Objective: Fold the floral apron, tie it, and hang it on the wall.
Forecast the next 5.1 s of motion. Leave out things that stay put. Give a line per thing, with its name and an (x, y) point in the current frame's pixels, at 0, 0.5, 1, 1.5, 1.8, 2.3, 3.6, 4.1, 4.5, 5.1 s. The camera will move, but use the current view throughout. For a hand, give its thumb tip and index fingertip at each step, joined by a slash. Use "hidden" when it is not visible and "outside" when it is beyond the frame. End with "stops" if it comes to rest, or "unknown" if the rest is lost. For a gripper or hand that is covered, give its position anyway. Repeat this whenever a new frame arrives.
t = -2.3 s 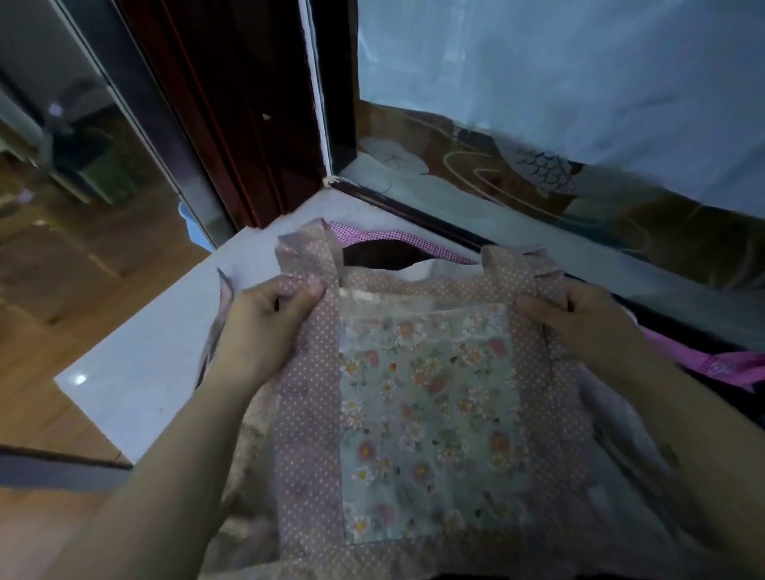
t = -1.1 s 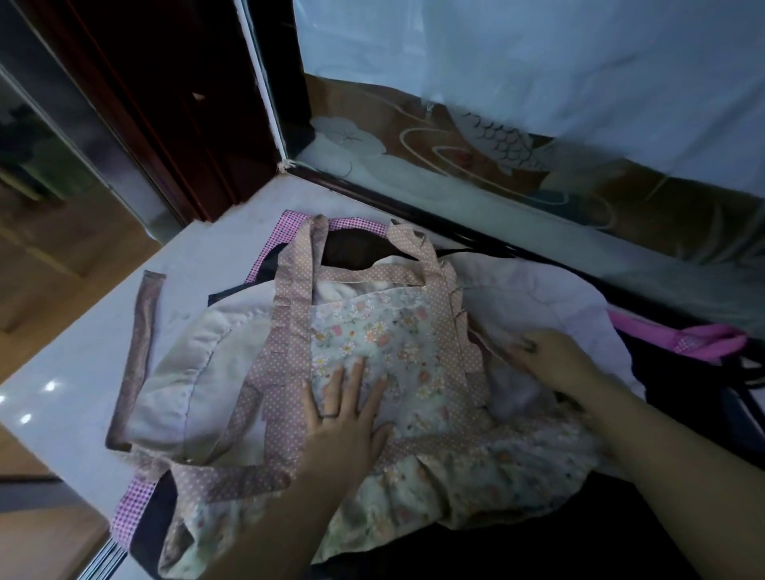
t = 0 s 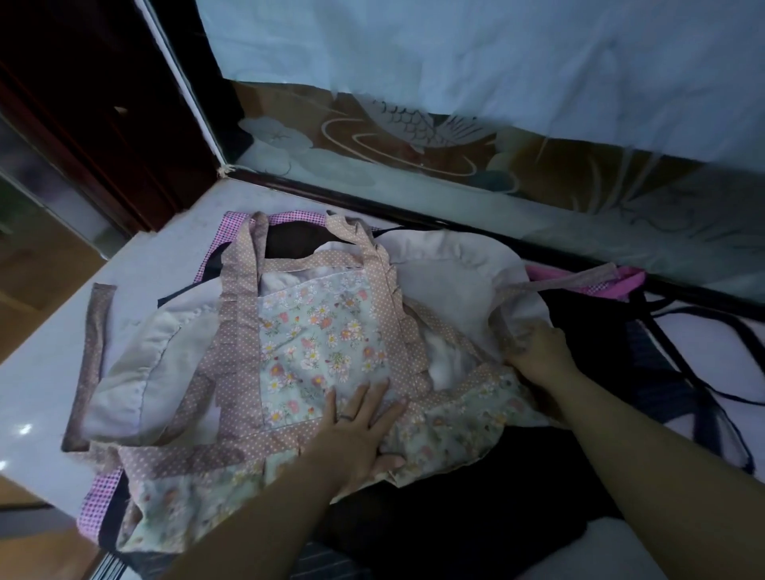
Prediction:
floral apron with pink polka-dot trim: (329, 377) (332, 383) (337, 388) (356, 394) (362, 402) (350, 402) (340, 407) (337, 417) (352, 400) (336, 406)
left hand: (408, 463)/(407, 397) (409, 463)/(408, 397) (392, 505)/(396, 427) (403, 503)/(421, 454) (303, 492)/(318, 467) (186, 516)/(196, 522) (127, 577)/(130, 572) (98, 552)/(59, 533) (234, 550)/(258, 475) (170, 513)/(213, 490)
right hand: (494, 349)/(516, 337) (627, 304)/(607, 306) (554, 384)/(560, 384) (604, 385)/(609, 362) (399, 423)/(391, 421) (297, 509)/(280, 458) (288, 514)/(256, 462) (285, 575)/(276, 475) (422, 489)/(402, 442) (441, 469)/(433, 438)

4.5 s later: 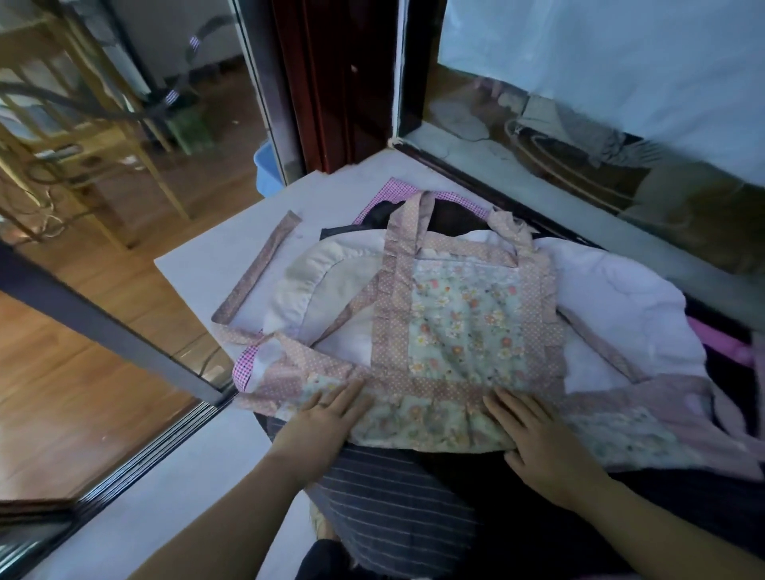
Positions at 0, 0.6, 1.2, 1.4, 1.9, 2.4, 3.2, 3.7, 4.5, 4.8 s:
floral apron with pink polka-dot trim: (466, 353) (466, 344) (451, 455) (451, 430) (439, 416) (446, 416) (460, 421) (473, 420) (470, 419) (466, 419)
left hand: (335, 428)/(373, 379) (316, 370)/(341, 372) (286, 384)/(279, 390) (300, 352)/(300, 358) (287, 351)/(298, 332) (437, 425)/(437, 383) (437, 419)/(431, 365) (436, 417)/(472, 364) (439, 428)/(475, 375) (450, 429)/(473, 378)
right hand: (507, 451)/(493, 408) (549, 428)/(537, 408) (616, 460)/(608, 447) (580, 391)/(596, 407) (555, 372)/(551, 369) (516, 302)/(513, 310) (529, 389)/(544, 361) (594, 378)/(610, 368) (605, 366)/(653, 384) (626, 359)/(626, 341)

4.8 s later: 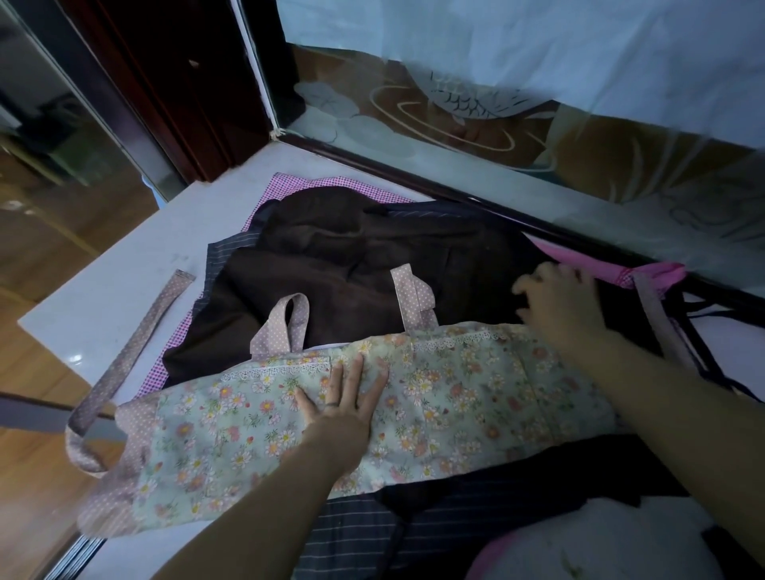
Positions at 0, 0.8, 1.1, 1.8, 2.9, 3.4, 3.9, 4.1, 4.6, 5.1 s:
floral apron with pink polka-dot trim: (377, 410) (382, 408) (374, 413) (374, 413) (362, 412) (360, 417) (369, 412) (378, 414) (380, 413) (371, 416)
left hand: (364, 423)/(376, 367) (288, 407)/(239, 367) (333, 507)/(339, 436) (283, 474)/(309, 469) (180, 433)/(177, 421) (165, 416)/(153, 449) (335, 436)/(343, 401) (349, 433)/(348, 397) (367, 457)/(356, 394) (369, 457)/(356, 394)
right hand: (517, 312)/(516, 294) (464, 379)/(478, 330) (432, 484)/(402, 429) (454, 426)/(456, 434) (396, 375)/(416, 387) (391, 369)/(411, 378) (388, 367)/(410, 376) (450, 369)/(475, 385) (503, 345)/(533, 371) (380, 454)/(370, 400)

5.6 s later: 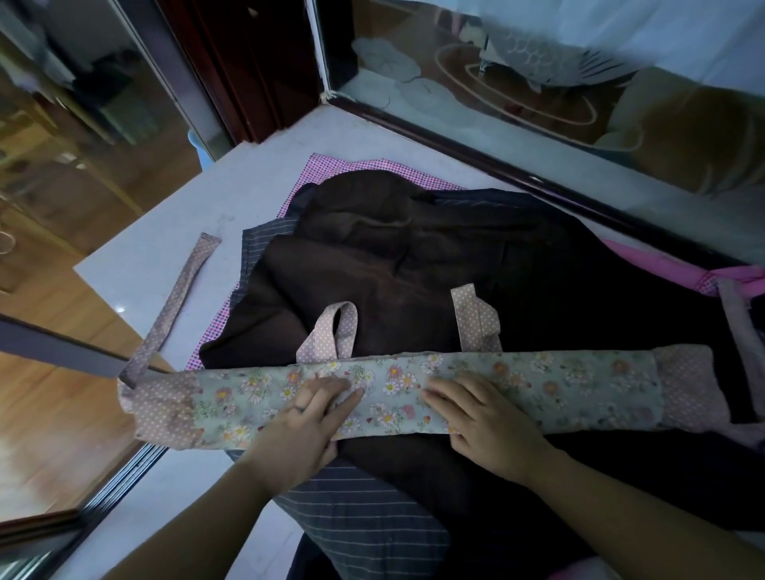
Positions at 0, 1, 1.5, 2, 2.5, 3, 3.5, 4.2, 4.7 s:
floral apron with pink polka-dot trim: (412, 395) (405, 381) (398, 378) (405, 377) (418, 375) (417, 367) (415, 371) (405, 368) (413, 293)
left hand: (334, 441)/(357, 391) (219, 410)/(224, 408) (122, 380)/(137, 358) (397, 405)/(389, 371) (398, 356)/(386, 355) (391, 343)/(376, 349) (395, 353)/(382, 355) (393, 388)/(386, 356) (397, 291)/(410, 273)
right hand: (454, 422)/(427, 389) (412, 375)/(436, 395) (407, 360)/(429, 382) (406, 369)/(418, 385) (507, 384)/(504, 381) (517, 353)/(564, 365) (553, 338)/(584, 361) (438, 381)/(413, 364) (437, 292)/(414, 281)

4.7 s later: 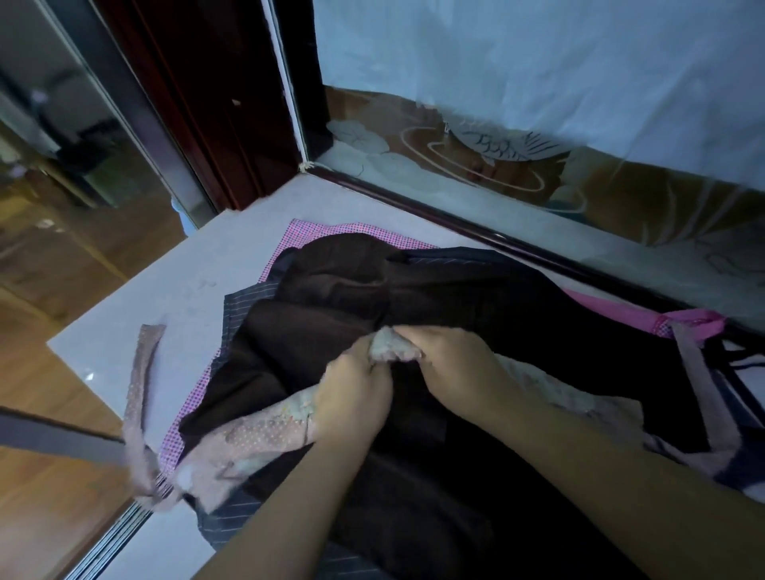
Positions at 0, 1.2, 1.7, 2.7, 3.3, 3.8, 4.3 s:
floral apron with pink polka-dot trim: (392, 353) hidden hidden hidden outside hidden (303, 51)

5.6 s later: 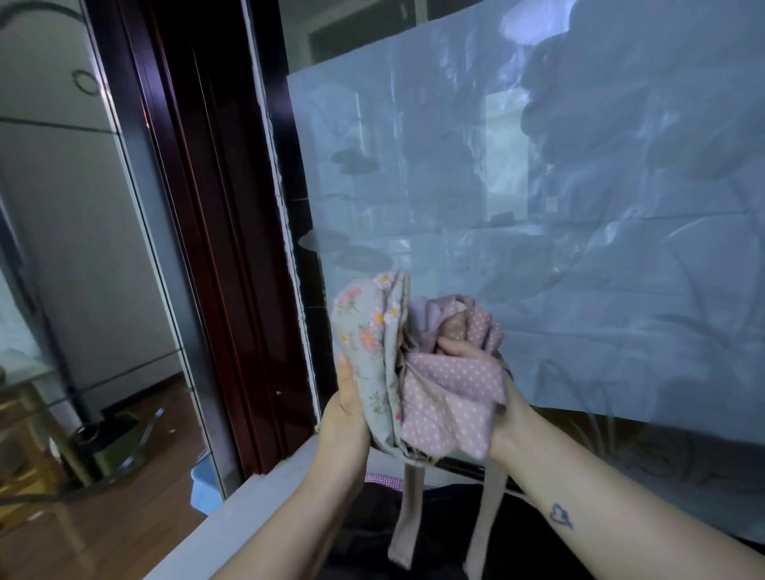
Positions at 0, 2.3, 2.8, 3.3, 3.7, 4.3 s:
floral apron with pink polka-dot trim: (409, 371) (323, 428) (354, 381) (420, 296) (424, 294) (395, 329)
left hand: (348, 373)/(368, 365) (250, 406)/(351, 377) (316, 342)/(368, 327) (325, 295)/(307, 287) (310, 308)/(338, 319) (438, 393)/(449, 399)
right hand: (427, 336)/(427, 368) (392, 350)/(380, 389) (375, 411)/(361, 355) (478, 316)/(428, 294) (485, 301)/(431, 279) (427, 359)/(405, 334)

